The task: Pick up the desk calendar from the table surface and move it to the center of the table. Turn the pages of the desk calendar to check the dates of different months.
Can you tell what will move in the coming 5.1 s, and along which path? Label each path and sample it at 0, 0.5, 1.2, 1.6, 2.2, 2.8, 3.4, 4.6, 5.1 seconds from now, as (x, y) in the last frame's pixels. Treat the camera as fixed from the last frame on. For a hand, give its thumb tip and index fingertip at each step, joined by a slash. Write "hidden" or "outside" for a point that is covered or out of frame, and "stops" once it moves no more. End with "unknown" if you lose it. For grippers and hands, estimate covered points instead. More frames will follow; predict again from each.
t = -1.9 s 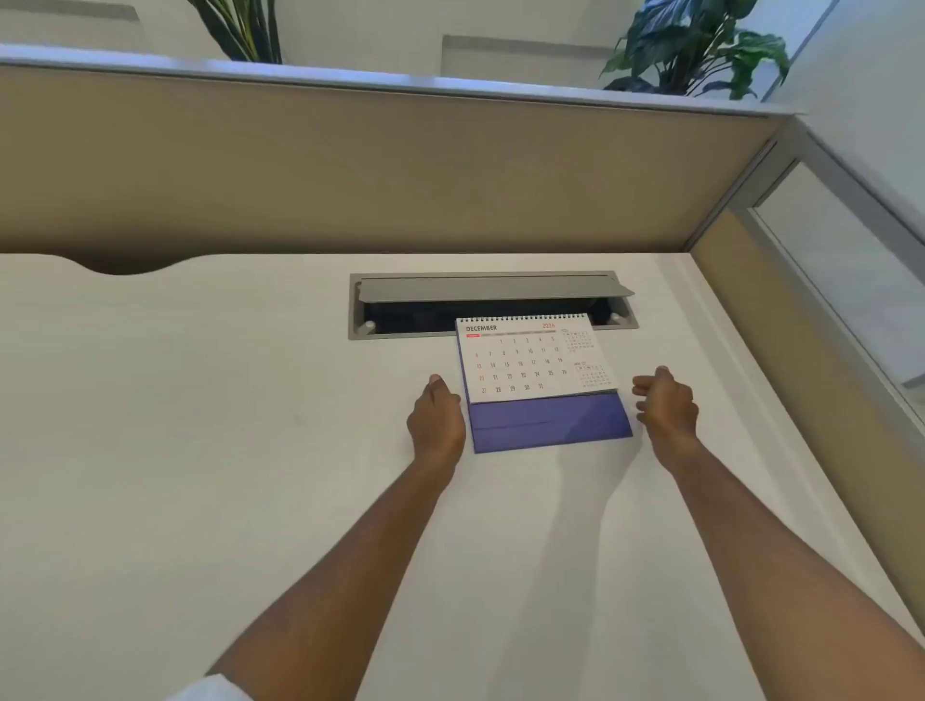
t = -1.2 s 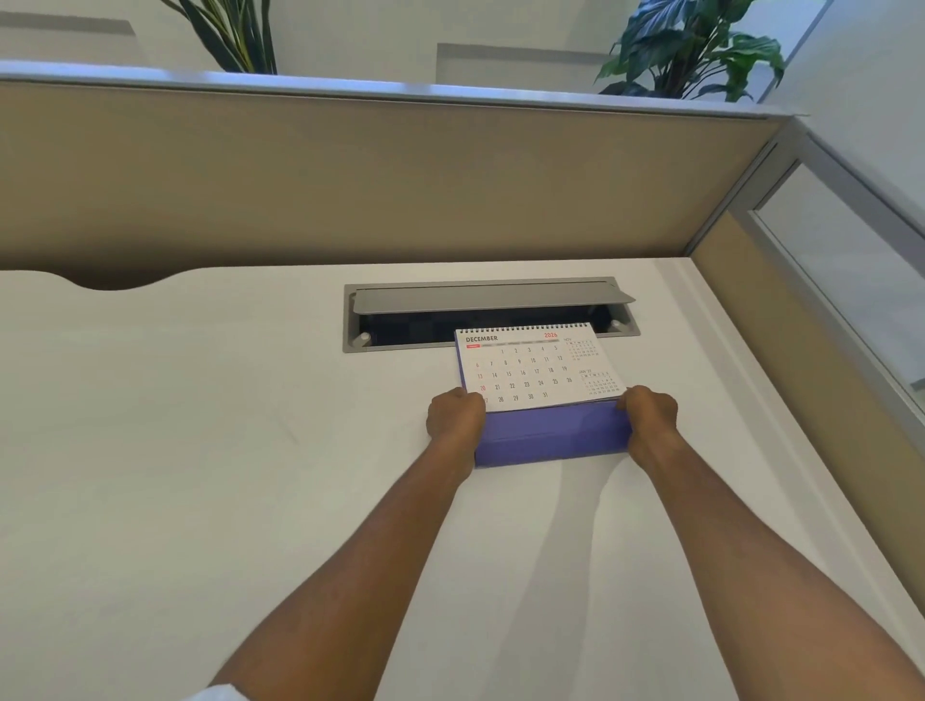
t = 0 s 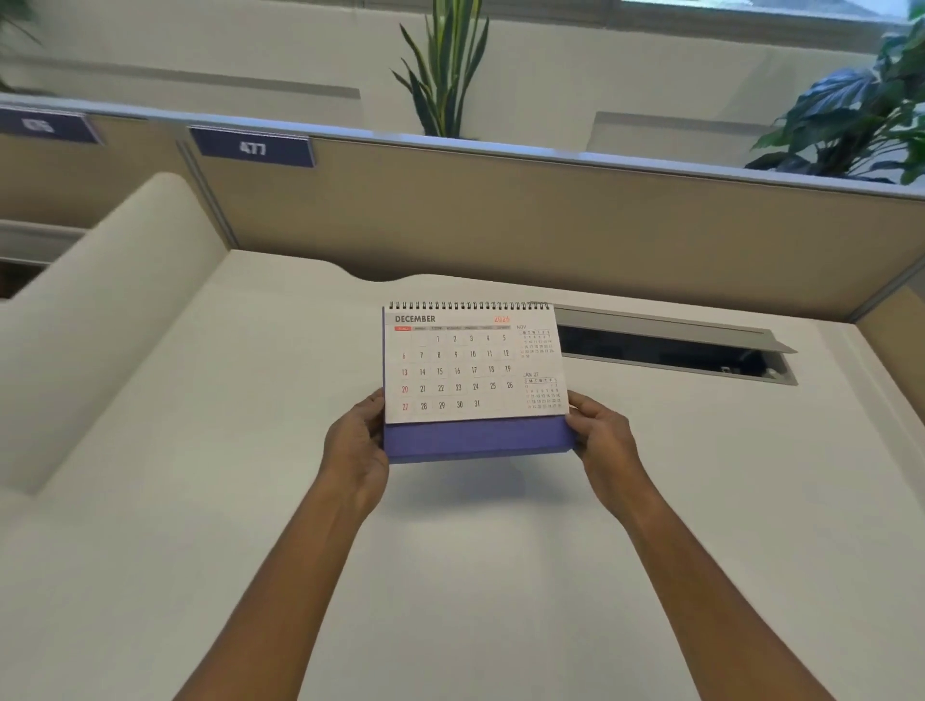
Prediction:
spiral-bound desk calendar with blue base: (474, 382) (369, 404) (374, 444) (373, 432) (382, 429) (383, 430) (379, 429) (369, 434) (367, 442)
left hand: (385, 403)/(399, 388) (273, 444)/(283, 433) (272, 461)/(302, 453) (284, 463)/(302, 452) (294, 485)/(306, 457) (299, 486)/(306, 461) (271, 473)/(278, 458) (301, 501)/(287, 505) (289, 500)/(275, 491)
right hand: (565, 419)/(547, 390) (468, 442)/(450, 410) (462, 462)/(436, 436) (453, 449)/(430, 434) (464, 439)/(460, 447) (466, 437)/(461, 443) (460, 435)/(447, 423) (447, 462)/(457, 452) (462, 455)/(464, 448)

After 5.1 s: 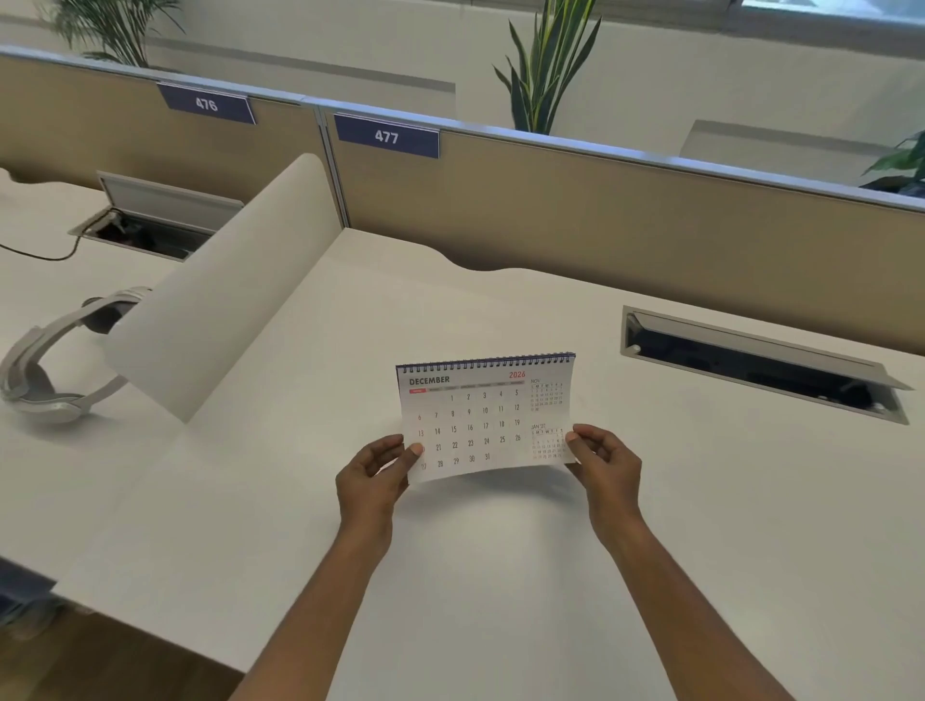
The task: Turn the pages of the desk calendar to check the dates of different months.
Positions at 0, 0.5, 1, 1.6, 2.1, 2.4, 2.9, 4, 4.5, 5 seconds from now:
left hand: (417, 453)/(402, 443) (398, 415)/(386, 383) (401, 344)/(397, 336) (400, 338)/(390, 328) (389, 359)/(385, 356) (388, 419)/(388, 421) (399, 436)/(397, 424) (420, 451)/(410, 450) (412, 465)/(406, 452) (395, 445)/(402, 436)
right hand: (571, 439)/(573, 432) (585, 405)/(588, 381) (582, 325)/(582, 318) (568, 326)/(569, 316) (579, 347)/(576, 349) (577, 411)/(574, 411) (566, 419)/(565, 414) (559, 430)/(561, 427) (565, 434)/(571, 429) (587, 423)/(583, 417)

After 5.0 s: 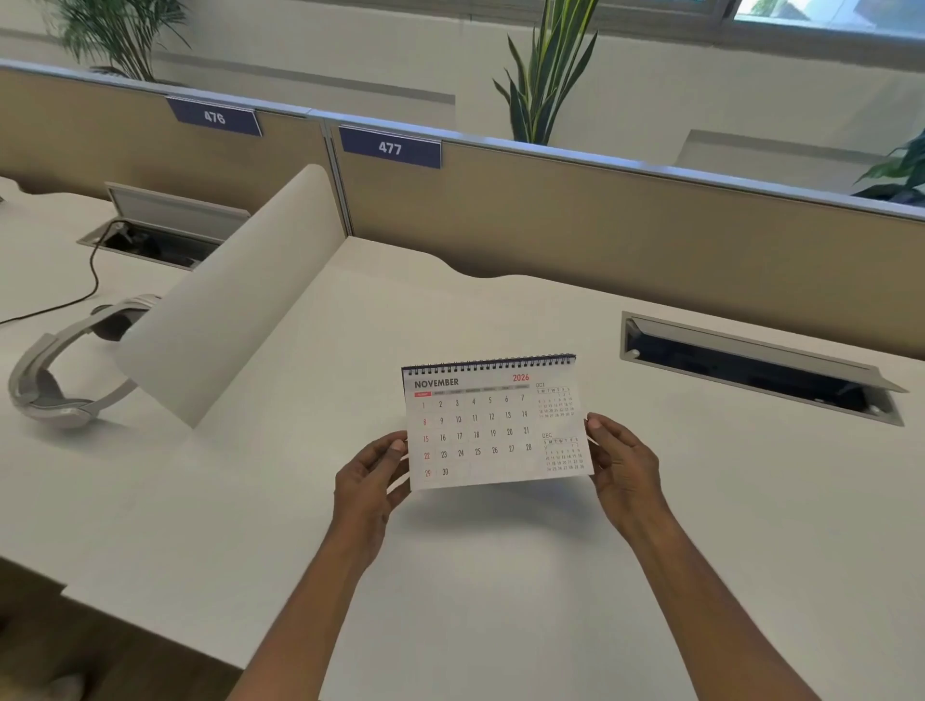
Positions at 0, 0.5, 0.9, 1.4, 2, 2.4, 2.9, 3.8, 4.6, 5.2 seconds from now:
left hand: (401, 447)/(408, 439) (401, 430)/(398, 422) (410, 412)/(405, 385) (404, 361)/(400, 351) (406, 354)/(405, 357) (403, 356)/(409, 365) (403, 354)/(417, 373) (415, 451)/(413, 436) (426, 456)/(413, 456) (415, 449)/(403, 439)
right hand: (589, 426)/(585, 420) (587, 415)/(586, 409) (585, 387)/(585, 366) (577, 343)/(574, 337) (569, 338)/(569, 337) (572, 341)/(561, 352) (574, 341)/(561, 362) (559, 435)/(558, 424) (560, 438)/(564, 432) (569, 436)/(572, 429)

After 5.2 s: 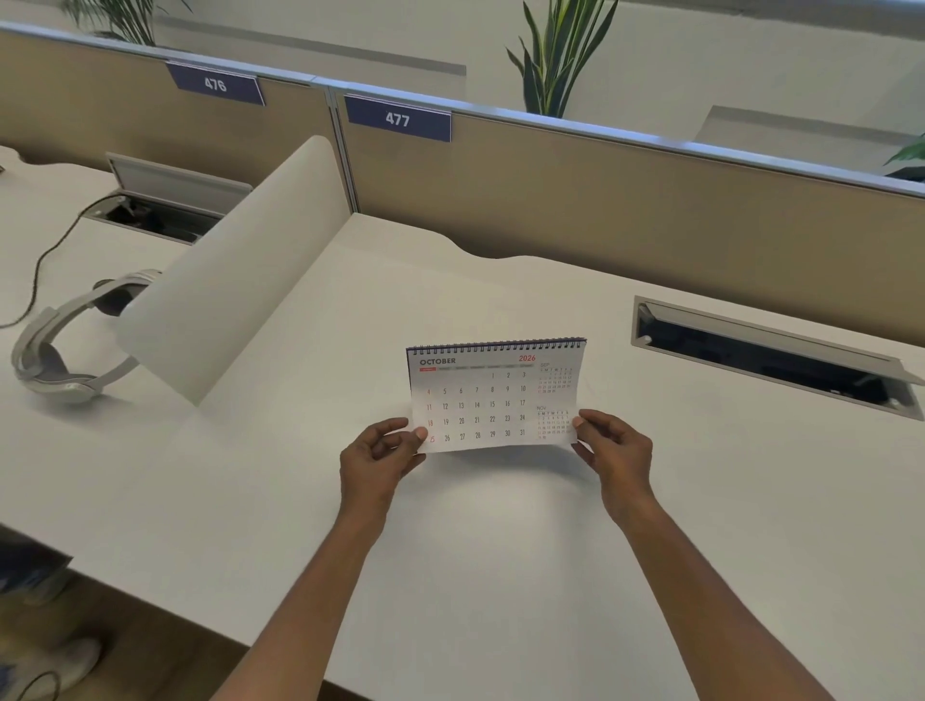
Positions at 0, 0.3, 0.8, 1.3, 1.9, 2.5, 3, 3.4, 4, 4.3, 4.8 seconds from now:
left hand: (418, 434)/(406, 424) (417, 445)/(402, 424) (399, 412)/(392, 398) (406, 374)/(403, 355) (407, 340)/(408, 338) (405, 338)/(406, 344) (405, 341)/(410, 349) (396, 350)/(409, 367) (410, 429)/(415, 414) (424, 434)/(419, 422) (432, 439)/(422, 434)
right hand: (576, 425)/(579, 417) (581, 430)/(584, 416) (595, 400)/(592, 383) (595, 360)/(592, 345) (581, 321)/(580, 314) (580, 322)/(574, 324) (582, 331)/(570, 343) (598, 340)/(575, 353) (570, 421)/(568, 414) (565, 422)/(566, 414) (565, 428)/(568, 423)

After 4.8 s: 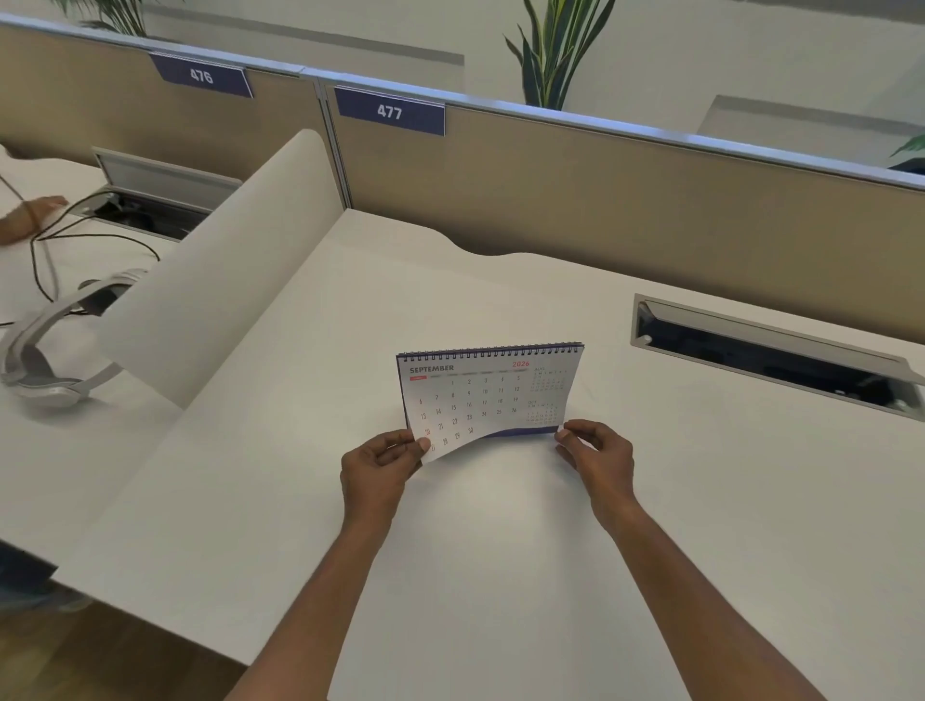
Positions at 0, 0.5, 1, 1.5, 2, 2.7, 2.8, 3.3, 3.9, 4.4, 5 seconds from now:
left hand: (425, 445)/(415, 440) (412, 455)/(408, 439) (412, 450)/(408, 441) (393, 414)/(388, 393) (404, 373)/(398, 355) (398, 348)/(399, 346) (398, 348)/(400, 346) (395, 349)/(399, 346) (395, 343)/(404, 364) (381, 393)/(393, 396) (420, 434)/(407, 425)
right hand: (562, 433)/(565, 428) (570, 439)/(569, 435) (587, 436)/(588, 430) (594, 398)/(596, 383) (589, 358)/(586, 341) (585, 334)/(576, 336) (584, 334)/(575, 335) (584, 338)/(575, 341) (586, 337)/(572, 355) (581, 387)/(571, 390) (564, 424)/(567, 417)

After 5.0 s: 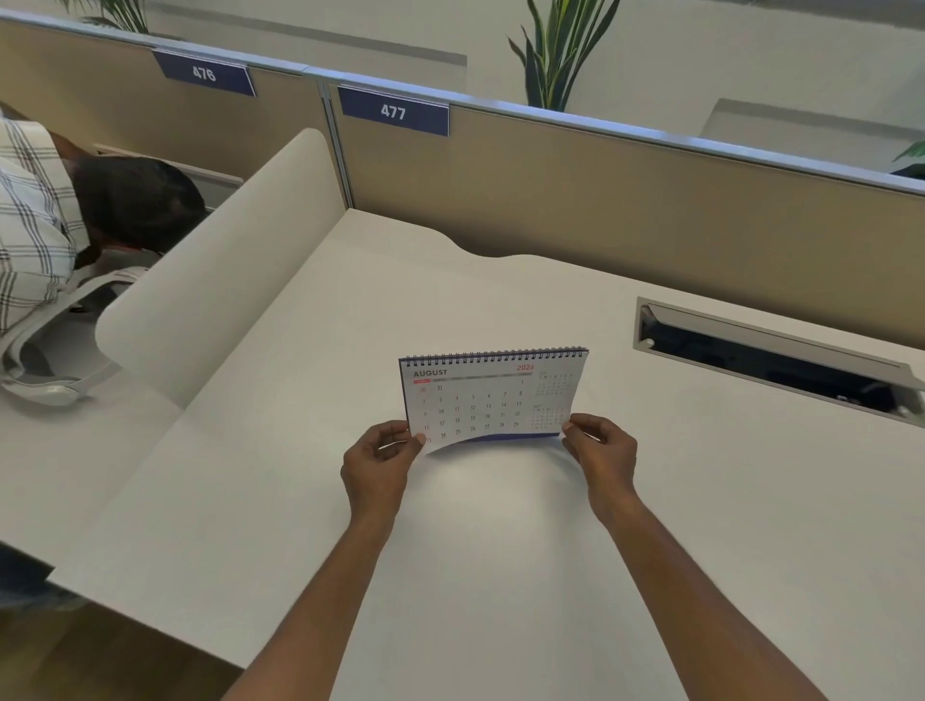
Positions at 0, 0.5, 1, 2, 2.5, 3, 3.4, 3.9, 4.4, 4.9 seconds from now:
left hand: (421, 438)/(408, 428) (420, 444)/(408, 438) (416, 442)/(410, 440) (394, 437)/(399, 426) (411, 433)/(403, 419) (403, 413)/(399, 408) (409, 393)/(400, 366) (404, 350)/(401, 345) stops
right hand: (567, 428)/(570, 421) (566, 430)/(574, 424) (571, 435)/(576, 429) (592, 434)/(587, 424) (589, 425)/(594, 417) (602, 408)/(591, 395) (593, 380)/(591, 358) (590, 335)/(585, 331) (586, 336)/(579, 331) (585, 335)/(575, 344)

